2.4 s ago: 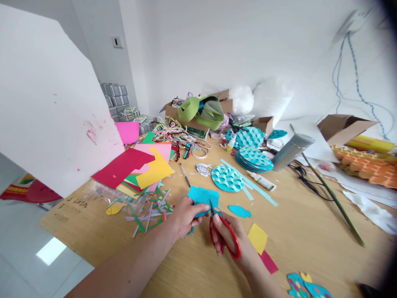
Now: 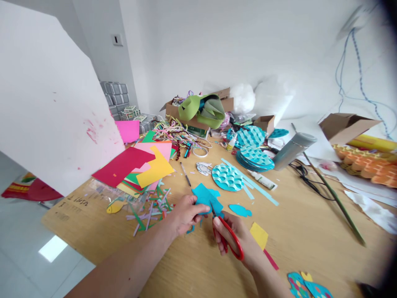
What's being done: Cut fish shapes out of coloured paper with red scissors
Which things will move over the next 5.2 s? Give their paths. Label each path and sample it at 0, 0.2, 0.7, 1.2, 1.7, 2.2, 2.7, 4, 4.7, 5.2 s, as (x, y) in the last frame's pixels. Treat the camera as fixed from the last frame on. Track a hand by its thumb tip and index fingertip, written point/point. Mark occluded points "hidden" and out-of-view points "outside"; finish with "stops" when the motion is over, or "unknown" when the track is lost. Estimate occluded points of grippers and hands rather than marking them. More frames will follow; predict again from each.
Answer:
blue paper piece: (206, 201) (206, 201) (206, 201) (206, 201) (207, 200) (206, 200) (207, 201) (208, 203) (208, 203) (210, 210)
left hand: (213, 209)/(206, 210) (212, 209)/(206, 211) (212, 209)/(206, 211) (212, 208)/(207, 209) (212, 207)/(207, 209) (211, 208)/(206, 210) (211, 205)/(207, 208) (212, 206)/(207, 209) (209, 204)/(204, 197) (216, 210)/(211, 210)
right hand: (210, 222)/(218, 231) (210, 221)/(218, 230) (208, 223)/(217, 231) (209, 223)/(219, 231) (209, 223)/(218, 232) (208, 223)/(217, 231) (210, 222)/(219, 232) (212, 222)/(219, 233) (219, 213)/(222, 232) (220, 215)/(220, 234)

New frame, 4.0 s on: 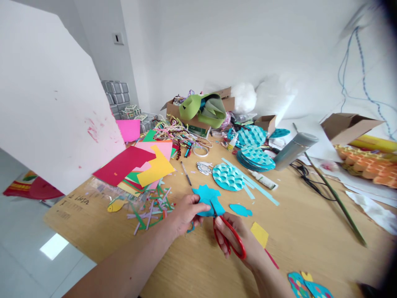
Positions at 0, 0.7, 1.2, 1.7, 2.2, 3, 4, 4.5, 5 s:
red scissors: (226, 231) (229, 226) (231, 232) (228, 233) (227, 234) (231, 237) stops
blue paper piece: (209, 203) (208, 202) (211, 209) (210, 208) (210, 211) stops
left hand: (212, 205)/(208, 208) (210, 203)/(204, 197) (216, 210)/(212, 209) (212, 201)/(207, 202) (212, 204)/(207, 206) stops
right hand: (212, 221)/(219, 233) (220, 212)/(222, 232) (221, 215)/(221, 233) (219, 228)/(215, 232) (214, 237)/(216, 235) (215, 237)/(219, 235) (213, 238)/(217, 238) (213, 232)/(219, 236) (212, 230)/(219, 235)

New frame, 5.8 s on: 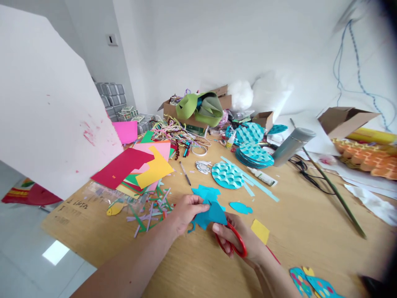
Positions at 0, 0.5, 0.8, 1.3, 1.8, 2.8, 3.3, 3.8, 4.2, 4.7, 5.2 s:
red scissors: (231, 236) (231, 236) (232, 236) (233, 237) (233, 237) (234, 236) (231, 227) (228, 226) (227, 226) (223, 228) (219, 226)
blue paper piece: (211, 214) (211, 214) (211, 215) (210, 217) (210, 217) (212, 215) (211, 210) (204, 203) (201, 199) (198, 201) (198, 204)
left hand: (213, 207)/(207, 209) (215, 206)/(207, 209) (213, 204)/(205, 207) (212, 206)/(207, 208) (213, 206)/(206, 208) (214, 214)/(212, 212) (209, 208)/(208, 203) (205, 198)/(206, 199) (202, 197)/(200, 195) (205, 201)/(204, 197) (208, 201)/(206, 198)
right hand: (211, 228)/(217, 232) (210, 228)/(219, 234) (210, 227)/(219, 232) (210, 234)/(218, 231) (209, 234)/(218, 230) (211, 234)/(221, 228) (219, 229)/(223, 226) (211, 225)/(223, 224) (208, 224)/(222, 225) (203, 222)/(218, 226) (208, 215)/(213, 227)

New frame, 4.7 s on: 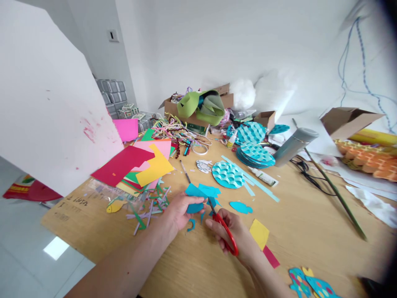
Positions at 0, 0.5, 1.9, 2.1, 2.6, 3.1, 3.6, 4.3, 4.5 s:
blue paper piece: (198, 199) (198, 203) (203, 207) (203, 207) (203, 207) (202, 204) (201, 199) stops
left hand: (205, 200)/(204, 196) (208, 200)/(207, 197) (210, 201)/(211, 198) (211, 201)/(212, 198) (211, 201)/(212, 197) (211, 201)/(211, 197) (211, 201)/(209, 200) stops
right hand: (203, 221)/(218, 226) (208, 214)/(213, 226) (210, 212)/(212, 222) (210, 212)/(213, 221) (209, 213)/(214, 222) (210, 214)/(216, 222) (210, 216)/(217, 223) (210, 220)/(218, 226) (210, 219)/(218, 225)

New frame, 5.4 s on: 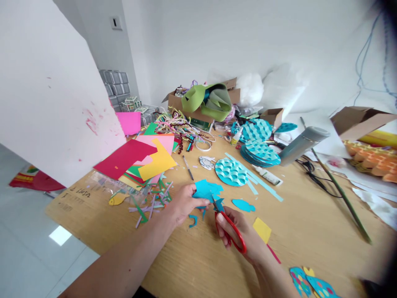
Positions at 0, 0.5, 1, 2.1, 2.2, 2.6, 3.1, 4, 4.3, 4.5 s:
left hand: (214, 203)/(213, 193) (215, 204)/(214, 196) (213, 206)/(212, 197) (212, 209)/(212, 199) (212, 209)/(212, 199) (213, 208)/(212, 198) (213, 210)/(212, 201) stops
right hand: (213, 217)/(221, 225) (213, 220)/(223, 228) (214, 221)/(224, 229) stops

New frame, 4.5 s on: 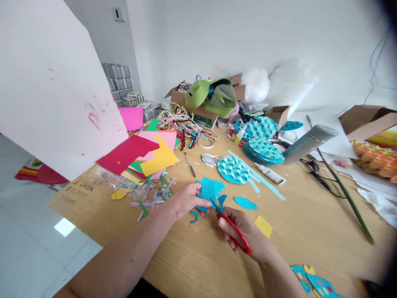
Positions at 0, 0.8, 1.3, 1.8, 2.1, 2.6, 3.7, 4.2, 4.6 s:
blue paper piece: (208, 194) (210, 203) (210, 208) stops
left hand: (217, 206)/(217, 197) (213, 199)/(207, 188) (214, 203)/(210, 192) stops
right hand: (215, 220)/(224, 225) (220, 211)/(223, 227) (219, 214)/(222, 229) (218, 213)/(222, 228) (219, 214)/(221, 229) (220, 212)/(221, 230) (218, 214)/(223, 226) stops

